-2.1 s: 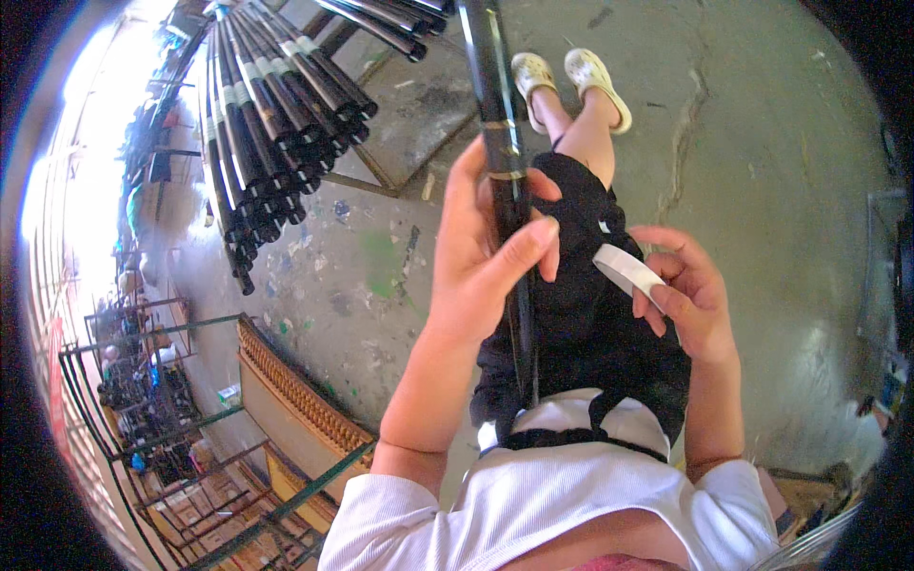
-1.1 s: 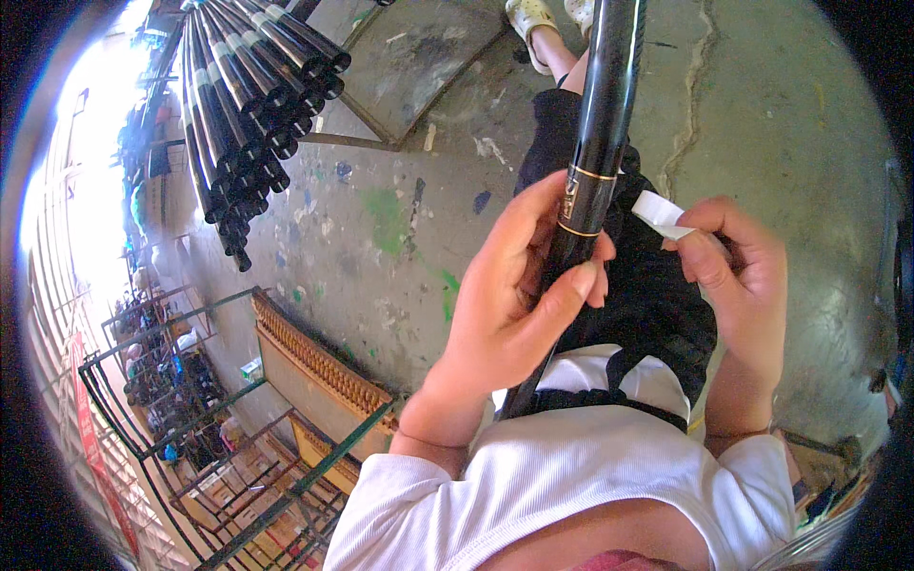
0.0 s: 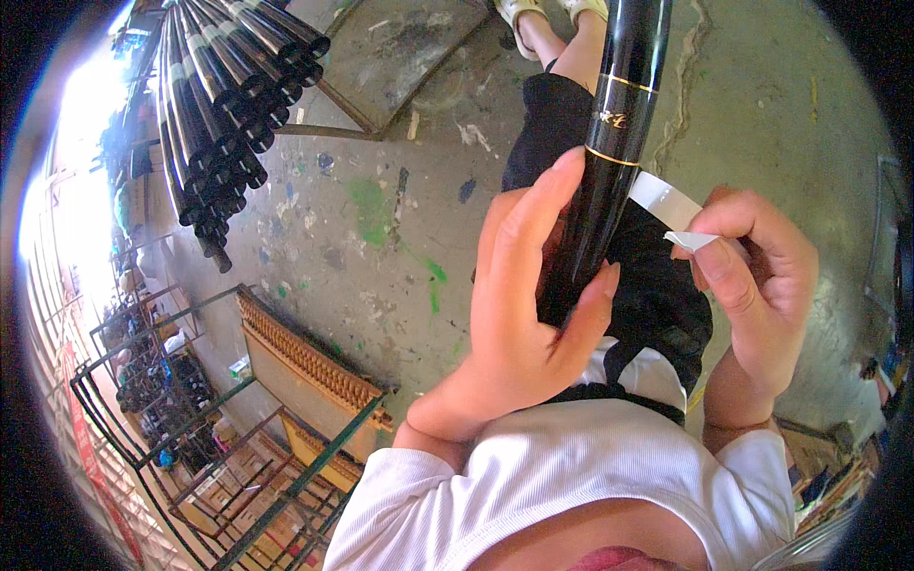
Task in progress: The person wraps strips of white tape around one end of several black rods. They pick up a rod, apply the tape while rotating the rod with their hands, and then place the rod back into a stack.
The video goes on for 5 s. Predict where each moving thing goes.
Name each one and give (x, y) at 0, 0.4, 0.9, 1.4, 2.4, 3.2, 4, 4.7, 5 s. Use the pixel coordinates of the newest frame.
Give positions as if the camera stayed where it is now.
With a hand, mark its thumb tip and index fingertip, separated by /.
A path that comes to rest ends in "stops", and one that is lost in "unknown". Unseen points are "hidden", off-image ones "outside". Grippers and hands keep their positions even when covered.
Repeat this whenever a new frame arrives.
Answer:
black rod with gold bands: (613, 157) (640, 179) (649, 185) (664, 194) (661, 203) (585, 201) (587, 208) (589, 218) (586, 207)
roll of white tape: (674, 211) (702, 242) (709, 249) (718, 256) (717, 262) (724, 267) (717, 263) (689, 265) (680, 252)
left hand: (593, 268)/(555, 166) (625, 276)/(635, 230) (608, 281)/(626, 215) (623, 275)/(650, 216) (612, 281)/(641, 216) (599, 300)/(560, 241) (576, 304)/(571, 244) (573, 301)/(568, 235) (595, 311)/(558, 224)
right hand: (702, 247)/(698, 247) (671, 228)/(669, 248) (674, 223)/(673, 248) (692, 230)/(688, 258) (683, 240)/(684, 264) (717, 266)/(736, 270) (700, 249)/(724, 267) (669, 253)/(696, 273) (644, 244)/(674, 258)

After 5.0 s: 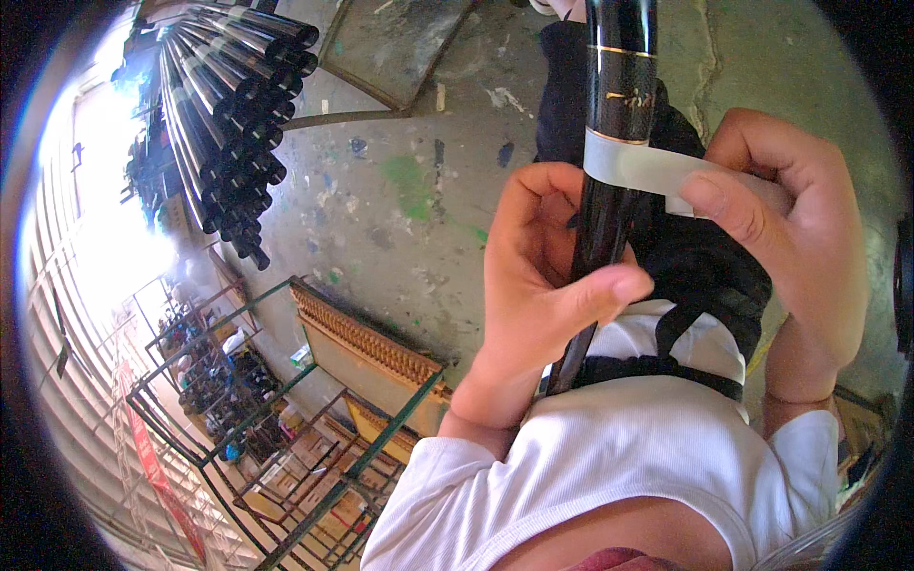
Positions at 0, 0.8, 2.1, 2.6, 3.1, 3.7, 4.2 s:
black rod with gold bands: (615, 150) (674, 157) (648, 116) (672, 125) (647, 124) (670, 121) (643, 113)
roll of white tape: (731, 197) (642, 183) (642, 173) (619, 193) (649, 193) (640, 204) (687, 227)
left hand: (636, 272)/(588, 174) (665, 314)/(597, 200) (637, 292)/(578, 214) (588, 280)/(620, 227) (653, 312)/(589, 223) (628, 302)/(603, 224) (668, 301)/(584, 230)
right hand: (686, 189)/(724, 205) (678, 221)/(644, 155) (659, 196)/(639, 149) (656, 223)/(635, 176) (646, 227)/(627, 181) (650, 234)/(625, 194) (638, 244)/(626, 193)

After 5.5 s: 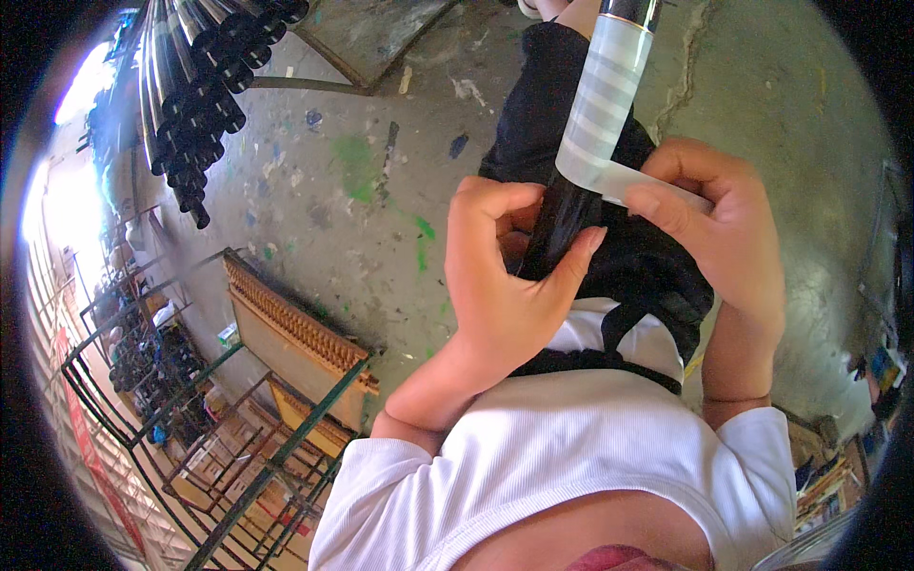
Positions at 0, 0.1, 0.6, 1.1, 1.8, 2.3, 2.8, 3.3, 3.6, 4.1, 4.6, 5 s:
black rod with gold bands: (604, 103) (610, 106) (647, 111) (649, 116) (608, 111) (618, 94) (638, 55) hidden outside outside hidden hidden
roll of white tape: (664, 197) (680, 236) (636, 192) (642, 195) (659, 194) (637, 142) (597, 159) (637, 152) (617, 160) (646, 178) (631, 165) (645, 170)
left hand: (591, 235)/(532, 192) (594, 246)/(536, 197) (606, 295)/(569, 211) (611, 306)/(579, 217) (571, 275)/(575, 191) (609, 269)/(570, 180) (515, 219)/(637, 224) (199, 33)/(203, 9) outside/(186, 9) outside outside outside
right hand: (630, 204)/(645, 211) (640, 225)/(656, 220) (613, 211)/(603, 190) (620, 226)/(606, 185) (651, 210)/(642, 197) (660, 155)/(601, 94) (641, 120)/(612, 152) (673, 106)/(645, 135) (645, 112)/(621, 139) (669, 135)/(647, 158) (656, 124)/(634, 143) (667, 128)/(646, 150)

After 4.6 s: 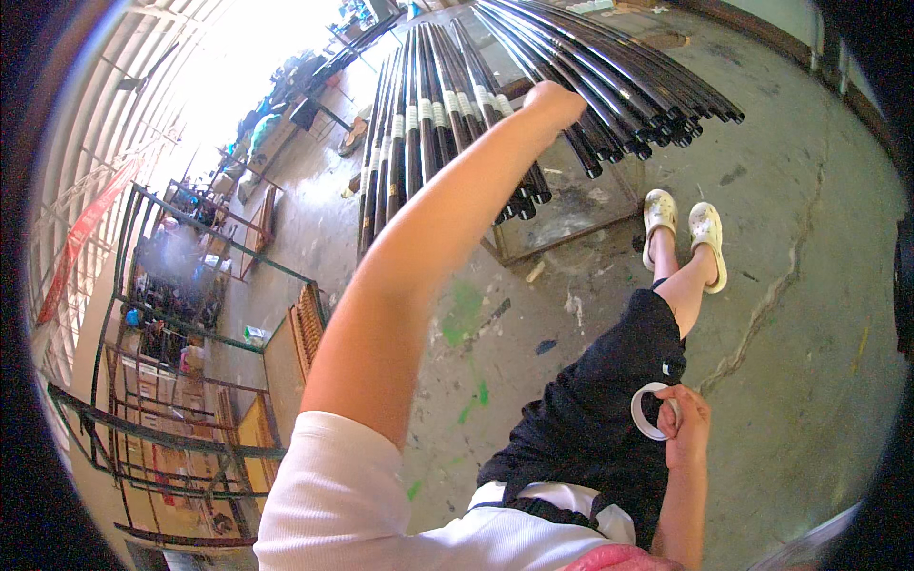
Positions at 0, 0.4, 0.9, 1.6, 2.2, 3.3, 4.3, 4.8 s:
roll of white tape: (656, 411) (664, 417) (660, 417) (676, 408) (670, 407) (674, 407) (687, 432) (688, 436)
black rod with gold bands: (540, 83) (539, 78) (568, 113) (647, 310) (634, 336) (653, 369) (669, 395) (671, 396)
left hand: (584, 106)/(564, 109) (581, 111)/(566, 117) (603, 131)/(593, 130) (657, 437)/(652, 374) (625, 401)/(611, 334) (619, 432)/(619, 386) (623, 448)/(657, 408) (620, 447)/(646, 403)
right hand: (683, 388)/(664, 398) (690, 392)/(670, 404) (688, 397)/(668, 402) (679, 435)/(700, 372) (680, 418)/(678, 421) (680, 411)/(683, 421) (667, 414)/(666, 432) (670, 418)/(669, 433)

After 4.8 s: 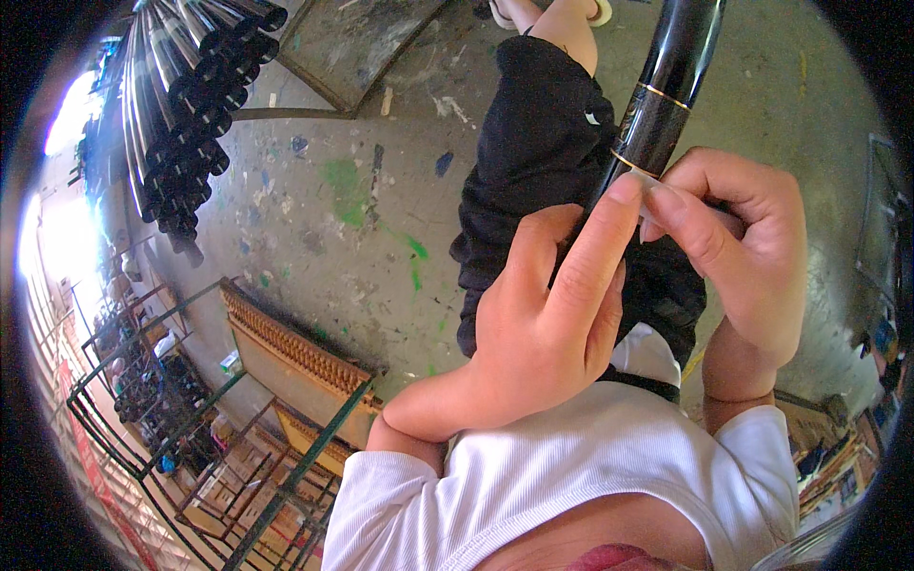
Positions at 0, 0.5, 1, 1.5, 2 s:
black rod with gold bands: (638, 157) (639, 160) (642, 167) (636, 164) (582, 164)
left hand: (593, 265)/(598, 187) (597, 262)/(604, 185) (604, 276)/(600, 190) (599, 277)/(596, 183) (601, 292)/(537, 214)
right hand: (657, 199)/(664, 222) (658, 203)/(663, 225) (657, 214)/(668, 236) (655, 216)/(664, 236) (693, 214)/(703, 211)

